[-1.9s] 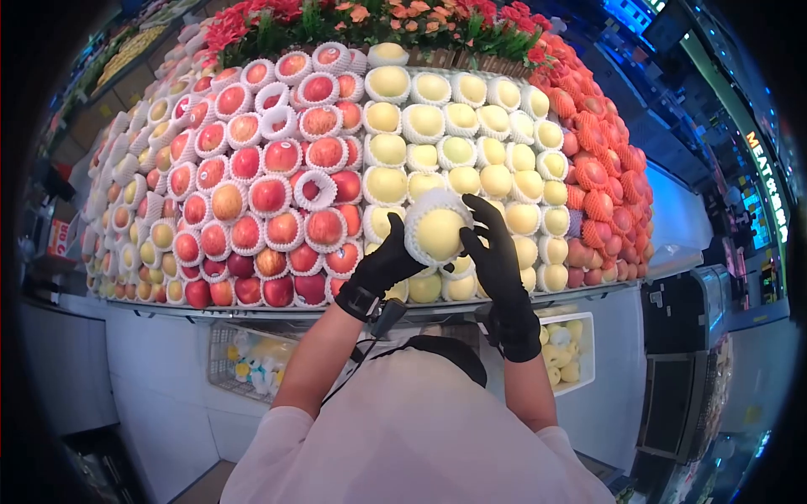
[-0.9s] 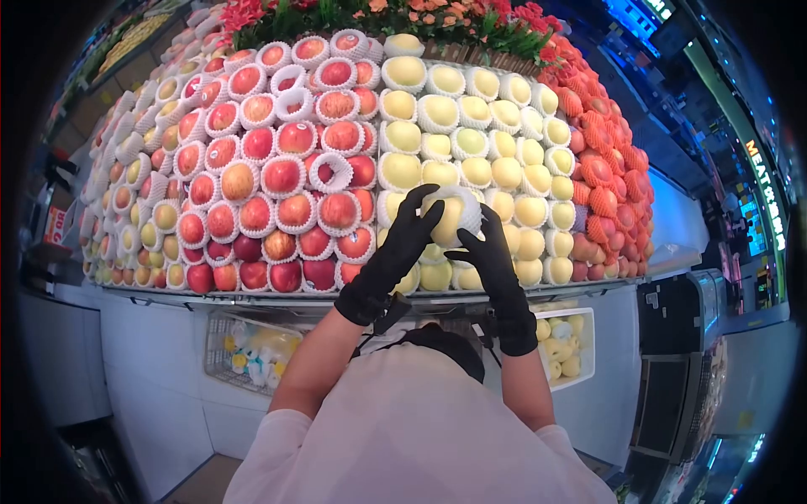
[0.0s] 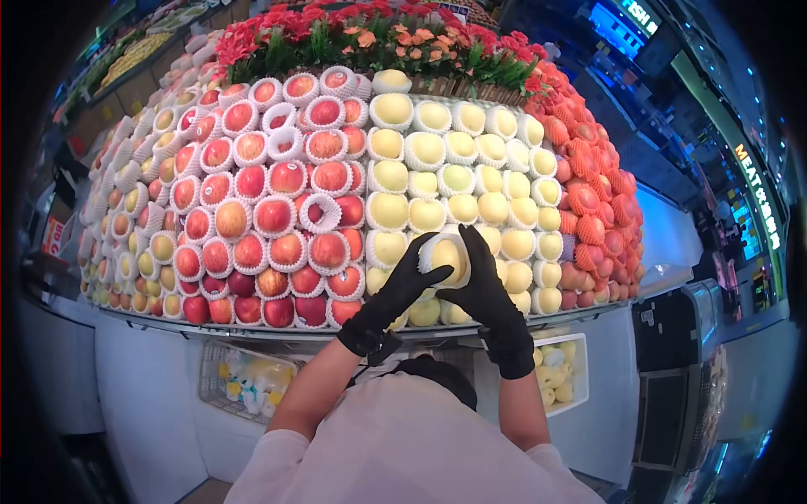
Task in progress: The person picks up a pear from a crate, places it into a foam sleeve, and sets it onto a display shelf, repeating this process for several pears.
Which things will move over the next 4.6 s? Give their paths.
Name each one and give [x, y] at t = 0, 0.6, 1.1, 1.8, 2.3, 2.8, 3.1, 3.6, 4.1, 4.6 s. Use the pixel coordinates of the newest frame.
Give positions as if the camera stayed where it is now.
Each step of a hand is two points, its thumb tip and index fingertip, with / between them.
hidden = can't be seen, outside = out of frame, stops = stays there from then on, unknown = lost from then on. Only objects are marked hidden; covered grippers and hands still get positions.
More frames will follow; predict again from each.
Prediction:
yellow pear in white foam sleeve: [445, 260] [452, 250] [468, 206] [457, 90] [428, 87] stops
left hand: [450, 270]/[438, 235] [464, 251]/[457, 224] [417, 205]/[412, 192] [405, 208]/[397, 197] [404, 209]/[397, 197] [403, 210]/[397, 196] [403, 210]/[397, 195] [403, 211]/[397, 196] [403, 207]/[399, 195] [402, 211]/[407, 204]
right hand: [441, 288]/[466, 233] [446, 275]/[460, 223] [468, 224]/[473, 177] [458, 106]/[453, 71] [434, 98]/[418, 74] [430, 102]/[409, 77] [422, 93]/[412, 77] [419, 92]/[420, 81] [469, 146]/[476, 157] [504, 259]/[508, 272]

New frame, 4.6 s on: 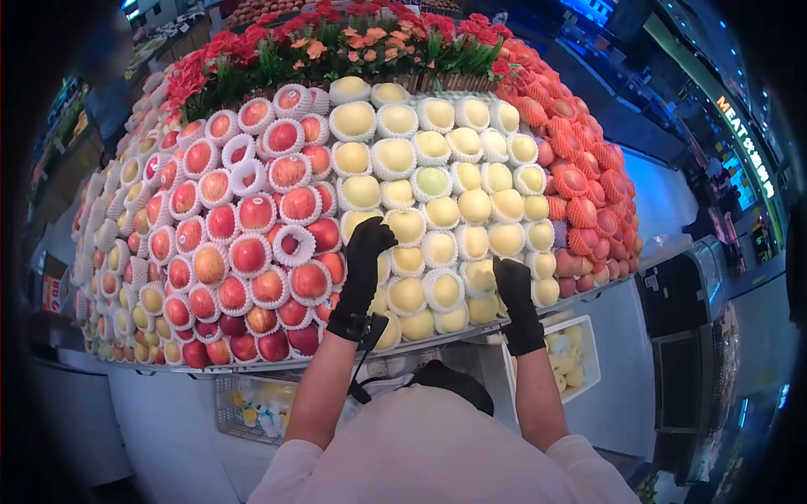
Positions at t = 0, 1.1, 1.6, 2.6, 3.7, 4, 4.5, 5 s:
yellow-green pear: hidden [573, 334] [573, 334] [573, 334] [592, 338] [592, 356] [586, 372] [584, 376]
left hand: [375, 231]/[380, 221] [437, 294]/[432, 310] [500, 314]/[494, 329] [526, 338]/[524, 357] [571, 335]/[567, 336] [573, 337]/[571, 332] [562, 349]/[559, 335] [569, 348]/[570, 341]
right hand: [492, 261]/[498, 273] [523, 373]/[520, 386] [535, 393]/[531, 401] [571, 350]/[580, 347] [588, 337]/[598, 337] [589, 355]/[594, 353] [586, 371]/[590, 369] [584, 375]/[587, 373]

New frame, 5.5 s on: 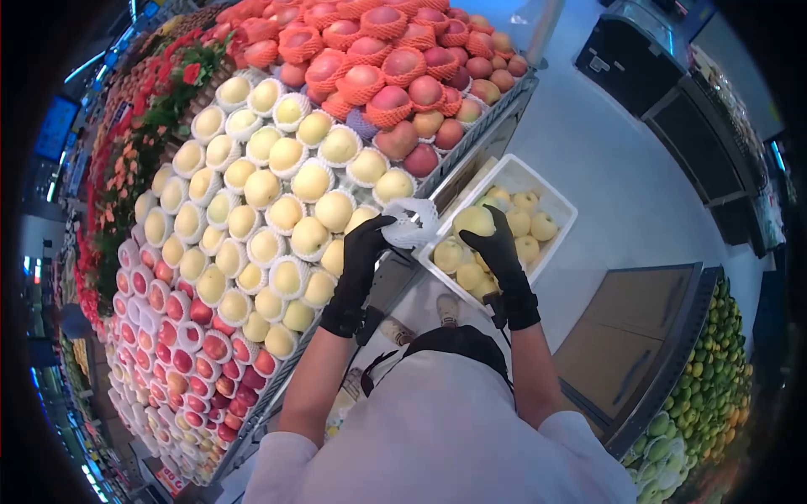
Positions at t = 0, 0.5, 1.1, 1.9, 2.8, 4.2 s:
yellow-green pear: [474, 223] [322, 259] [232, 313] [208, 327] [216, 319] [199, 331]
white foam net sleeve: [410, 222] [263, 279] [211, 296] [183, 312] [196, 305] [174, 318]
left hand: [383, 230]/[391, 221] [272, 302]/[268, 288] [226, 328]/[229, 303] [219, 343]/[198, 318] [211, 333]/[212, 315] [217, 346]/[185, 328]
right hand: [462, 236]/[478, 210] [319, 278]/[323, 232] [244, 333]/[225, 283] [224, 342]/[199, 304] [226, 331]/[214, 300] [219, 346]/[187, 306]

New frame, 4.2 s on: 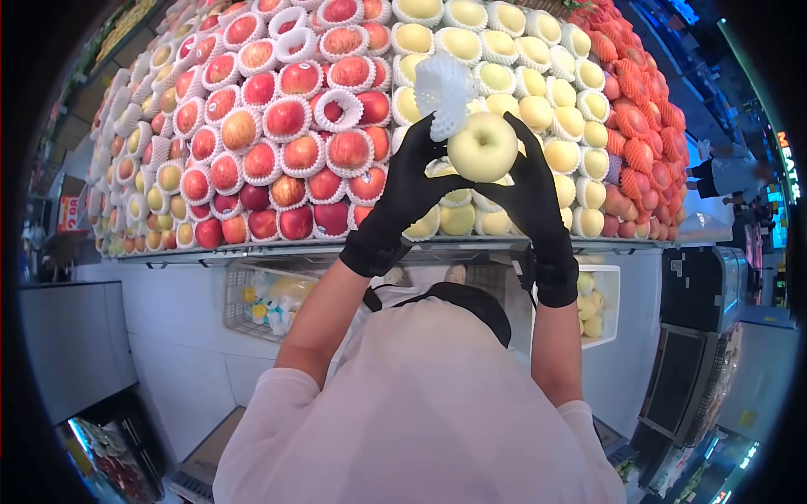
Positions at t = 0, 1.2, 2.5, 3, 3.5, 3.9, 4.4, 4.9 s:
yellow-green pear: [482, 147] [466, 139] [476, 146] [476, 161] [478, 139] [504, 137] [506, 133] [486, 131]
white foam net sleeve: [444, 93] [430, 82] [441, 87] [439, 107] [460, 108] [478, 129] [482, 112] [483, 127]
left hand: [471, 180]/[446, 116] [468, 166]/[447, 112] [432, 129]/[429, 112] [437, 133]/[432, 100] [440, 158]/[457, 111] [472, 172]/[463, 108] [488, 141]/[474, 107] [460, 120]/[474, 111]
right hand: [475, 183]/[508, 119] [459, 177]/[496, 119] [461, 165]/[485, 129] [464, 185]/[485, 135] [450, 153]/[495, 117] [473, 157]/[526, 109] [476, 143]/[533, 110] [511, 147]/[523, 131]

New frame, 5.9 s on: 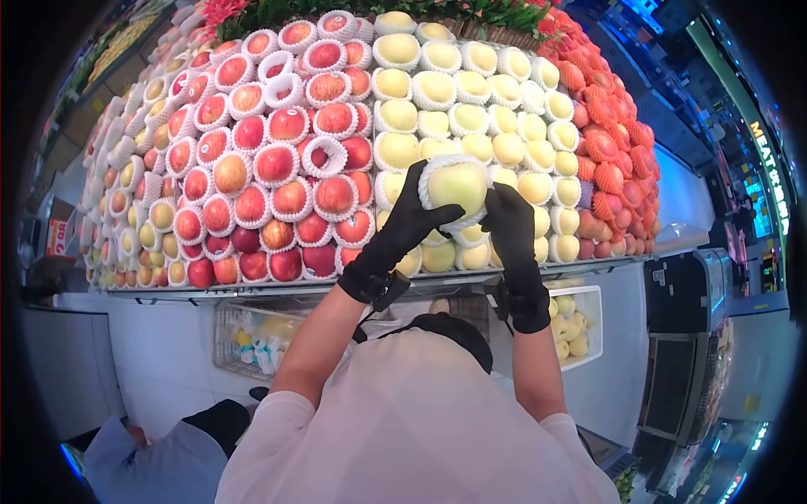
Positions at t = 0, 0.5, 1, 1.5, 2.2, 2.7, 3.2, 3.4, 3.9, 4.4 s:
yellow-green pear: [456, 189] [443, 191] [443, 208] [466, 226] [510, 252] [540, 255] [542, 265] [533, 262] [511, 244] [499, 222]
white foam net sleeve: [453, 186] [441, 189] [440, 203] [463, 225] [505, 247] [532, 254] [548, 266] [540, 263] [505, 242] [489, 214]
left hand: [461, 209]/[441, 163] [448, 210]/[430, 164] [450, 228]/[430, 179] [481, 245]/[454, 204] [526, 272]/[503, 231] [546, 291]/[531, 237] [540, 293]/[539, 242] [531, 293]/[534, 242] [513, 256]/[496, 226] [496, 231]/[483, 196]
right hand: [487, 193]/[483, 188] [476, 192]/[472, 188] [472, 194]/[469, 182] [496, 210]/[485, 204] [531, 244]/[524, 226] [550, 256]/[539, 230] [558, 267]/[547, 244] [535, 264]/[539, 239] [535, 248]/[532, 224] [483, 246]/[520, 197]

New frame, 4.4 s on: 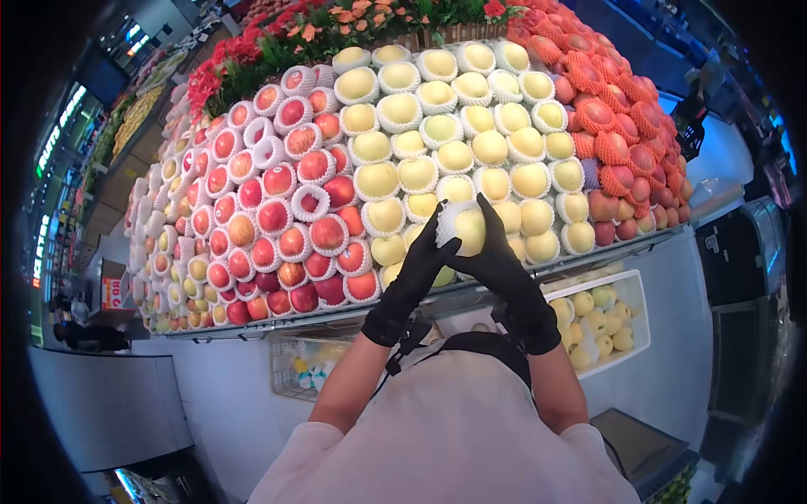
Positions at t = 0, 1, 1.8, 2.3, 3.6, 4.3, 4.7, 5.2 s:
yellow-green pear: [465, 229] [443, 189] [436, 21] [426, 36] [424, 45] stops
white foam net sleeve: [454, 224] [447, 193] [433, 25] [426, 42] stops
left hand: [456, 241]/[445, 207] [443, 227]/[414, 181] [417, 215]/[401, 185] [413, 214]/[399, 186] [413, 214]/[400, 188] [397, 215]/[387, 196] [391, 227]/[383, 211] [419, 238]/[419, 250]
right hand: [448, 258]/[482, 199] [440, 195]/[447, 170] [423, 30]/[430, 23] [410, 28]/[411, 32] [434, 39]/[428, 29] [490, 156]/[499, 169] [515, 231]/[518, 248] [560, 264]/[558, 273]

